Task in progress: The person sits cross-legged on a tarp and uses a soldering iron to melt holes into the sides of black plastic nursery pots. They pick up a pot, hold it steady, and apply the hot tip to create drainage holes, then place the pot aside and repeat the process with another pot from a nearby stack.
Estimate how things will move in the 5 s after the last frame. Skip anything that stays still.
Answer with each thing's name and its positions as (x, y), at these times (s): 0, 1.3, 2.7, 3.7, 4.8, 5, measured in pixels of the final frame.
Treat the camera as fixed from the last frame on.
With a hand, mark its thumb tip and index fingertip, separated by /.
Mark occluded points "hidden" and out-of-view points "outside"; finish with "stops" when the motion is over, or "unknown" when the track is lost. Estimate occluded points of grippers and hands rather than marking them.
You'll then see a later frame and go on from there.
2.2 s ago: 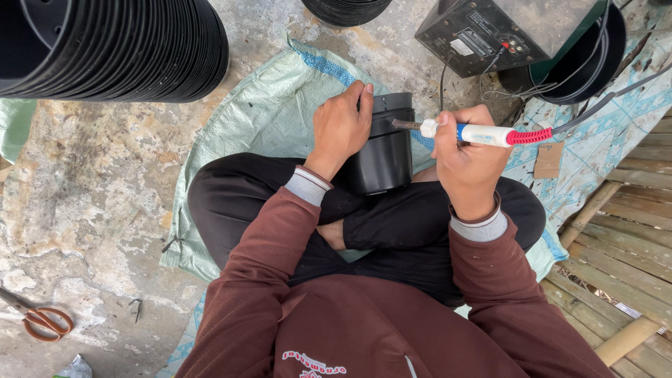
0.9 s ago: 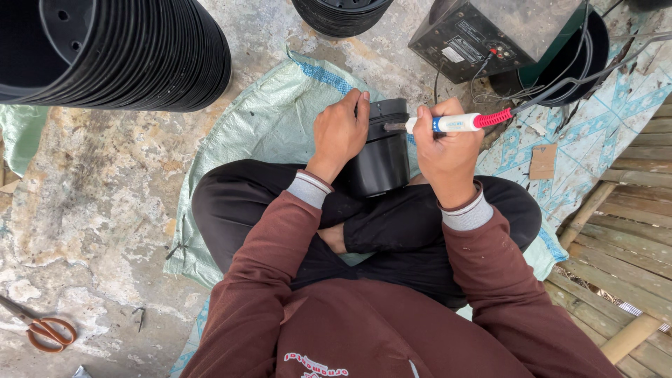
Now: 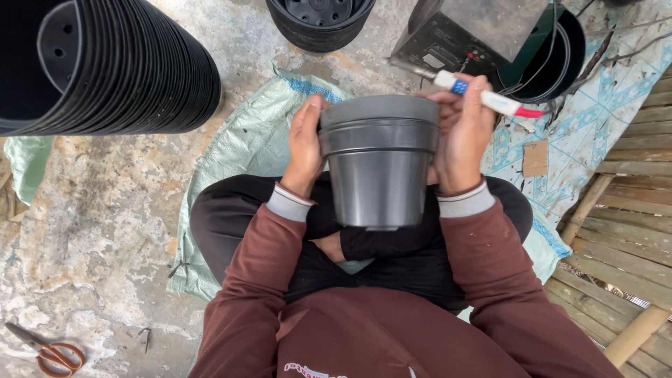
white soldering iron with blue and red trim: (472, 91) (470, 125) (449, 137) (432, 133) (489, 129) (503, 98)
black plastic nursery pot: (379, 173) (360, 156) (363, 157) (362, 158) (359, 154) (356, 168)
grey plastic pot with holes in its rim: (379, 109) (360, 111) (364, 111) (363, 111) (355, 104) (366, 102)
left hand: (318, 98)/(331, 112) (337, 99)/(339, 113) (344, 99)/(342, 123) (342, 101)/(340, 123) (326, 88)/(328, 115) (307, 88)/(319, 97)
right hand: (482, 81)/(454, 81) (443, 111)/(446, 117) (420, 123)/(427, 130) (402, 121)/(411, 129) (464, 110)/(461, 117) (506, 89)/(489, 84)

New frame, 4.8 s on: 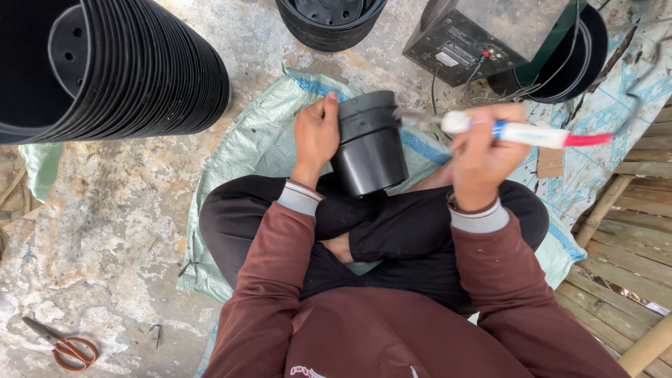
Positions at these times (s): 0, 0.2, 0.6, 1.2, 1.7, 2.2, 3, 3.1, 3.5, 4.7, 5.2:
white soldering iron with blue and red trim: (504, 130) (519, 98) (509, 89) (524, 67) (516, 70) (517, 72) (511, 64) (512, 65) (562, 100) (495, 103) (478, 136)
black plastic nursery pot: (369, 153) (366, 168) (358, 155) outside outside outside stops
grey plastic pot with holes in its rim: (364, 103) (376, 101) (380, 80) outside outside outside outside outside (426, 66) (377, 115) (380, 112)
black plastic nursery pot: (330, 5) (330, 5) (330, 5) (330, 5) (330, 5) (330, 5) (330, 5) (330, 5) (477, 166) (372, 169) (374, 163)
left hand: (335, 87)/(337, 115) (316, 87)/(328, 96) (302, 118)/(336, 111) outside outside outside outside outside (409, 111)/(389, 62) (353, 101)/(351, 118) (360, 98)/(358, 118)
right hand: (478, 111)/(475, 118) (523, 89)/(504, 83) (523, 83)/(500, 74) (543, 56)/(513, 53) (529, 56)/(506, 53) (530, 60)/(508, 57) (521, 52)/(500, 54) (523, 51)/(501, 54) (583, 111)/(564, 83) (470, 90)/(467, 88) (451, 123)/(453, 127)

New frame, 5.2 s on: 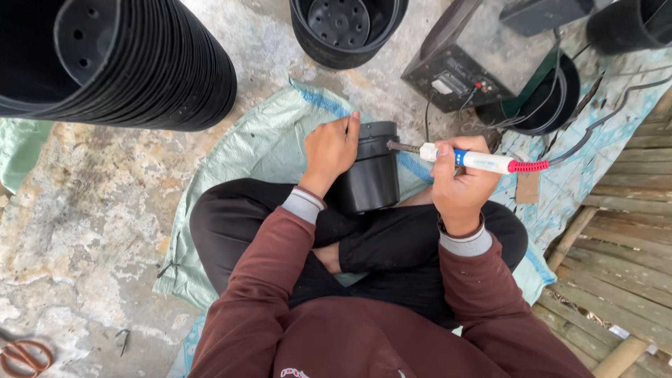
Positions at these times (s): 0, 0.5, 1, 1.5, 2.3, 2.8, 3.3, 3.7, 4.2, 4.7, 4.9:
white soldering iron with blue and red trim: (467, 159) (452, 162) (450, 160) (451, 159) (443, 153) (432, 146) (426, 148) (451, 155) (452, 121) (457, 132) (478, 140)
grey plastic pot with holes in its rim: (375, 130) (377, 132) (379, 132) (380, 132) (380, 132) (377, 131) (377, 131) (376, 130) (388, 127) (389, 156) (379, 139)
black plastic nursery pot: (369, 176) (369, 178) (369, 177) (369, 177) (369, 177) (369, 178) (369, 178) (369, 177) (383, 194) (386, 204) (375, 187)
left hand: (357, 115)/(353, 134) (361, 118)/(356, 137) (362, 117)/(358, 137) (364, 117)/(360, 136) (364, 118)/(359, 137) (361, 117)/(357, 135) (361, 118)/(356, 136) (360, 115)/(355, 136) (317, 111)/(341, 126) (369, 143)/(359, 160) (352, 128)/(349, 148)
right hand: (443, 145)/(444, 148) (426, 149)/(431, 151) (425, 147)/(430, 150) (426, 146)/(431, 150) (416, 143)/(423, 148) (405, 138)/(412, 145) (400, 140)/(407, 147) (429, 142)/(432, 146) (470, 111)/(449, 108) (448, 122)/(439, 121) (466, 129)/(459, 129)

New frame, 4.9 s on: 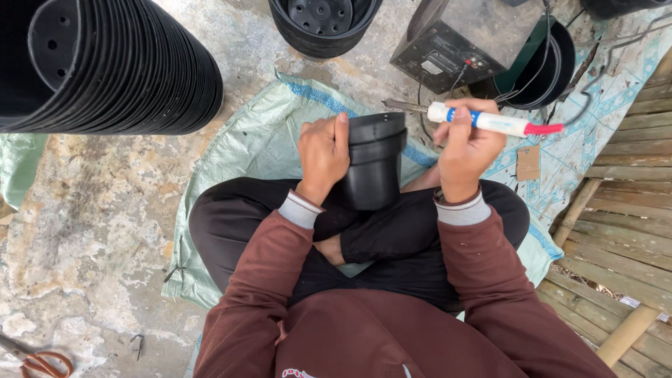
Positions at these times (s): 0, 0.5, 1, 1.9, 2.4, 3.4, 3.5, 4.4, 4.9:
white soldering iron with blue and red trim: (472, 118) (454, 136) (450, 134) (427, 135) (422, 132) (432, 101) (439, 100) (451, 103) (478, 98)
grey plastic pot with holes in its rim: (373, 126) (364, 117) (365, 116) (364, 116) (364, 115) (372, 110) (371, 114) (377, 144) (369, 138)
black plastic nursery pot: (371, 174) (364, 162) (365, 161) (363, 161) (363, 160) (370, 178) (367, 181) (373, 194) (363, 187)
left hand: (345, 117)/(343, 137) (335, 104)/(336, 129) (339, 102)/(339, 127) (336, 103)/(337, 126) (338, 102)/(338, 126) (305, 104)/(326, 110) (301, 102)/(329, 105) (358, 138)/(341, 155) (355, 133)/(339, 148)
right hand: (460, 108)/(453, 108) (430, 128)/(428, 132) (426, 126)/(425, 129) (402, 132)/(402, 132) (399, 128)/(401, 130) (451, 92)/(431, 87) (452, 94)/(430, 91) (453, 96)/(438, 94) (485, 91)/(467, 87)

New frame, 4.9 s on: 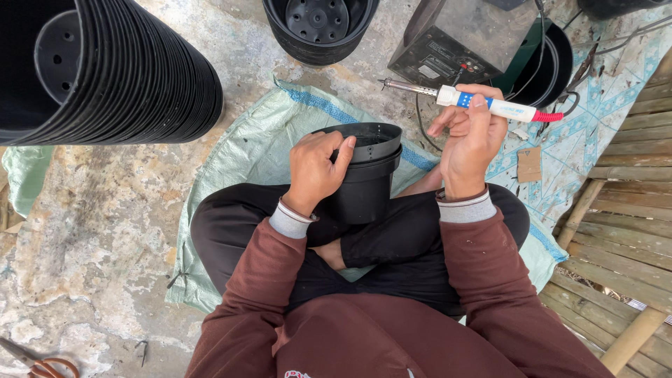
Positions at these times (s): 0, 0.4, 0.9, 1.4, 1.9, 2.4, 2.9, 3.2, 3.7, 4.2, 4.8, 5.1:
white soldering iron with blue and red trim: (475, 102) (482, 102) (497, 103) (496, 101) (499, 104) (497, 99) (496, 98) (496, 100) (498, 102) (503, 105) (485, 101) (485, 102)
right hand: (481, 95)/(463, 91) (491, 95)/(473, 91) (507, 97)/(488, 91) (504, 95)/(489, 88) (510, 100)/(494, 88) (506, 97)/(493, 84) (506, 98)/(493, 84) (505, 99)/(492, 85) (506, 103)/(496, 86) (506, 106)/(495, 92) (491, 101)/(484, 83) (491, 102)/(484, 85)

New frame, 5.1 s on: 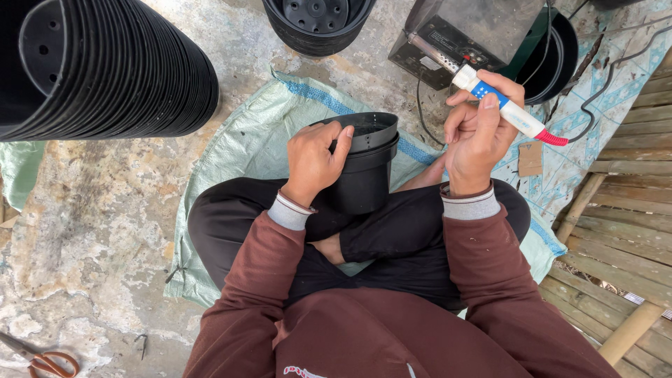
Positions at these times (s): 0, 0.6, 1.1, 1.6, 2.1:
right hand: (494, 95)/(487, 77) (486, 95)/(480, 77) (489, 97)/(482, 79) (486, 94)/(478, 77) (508, 87)/(490, 71)

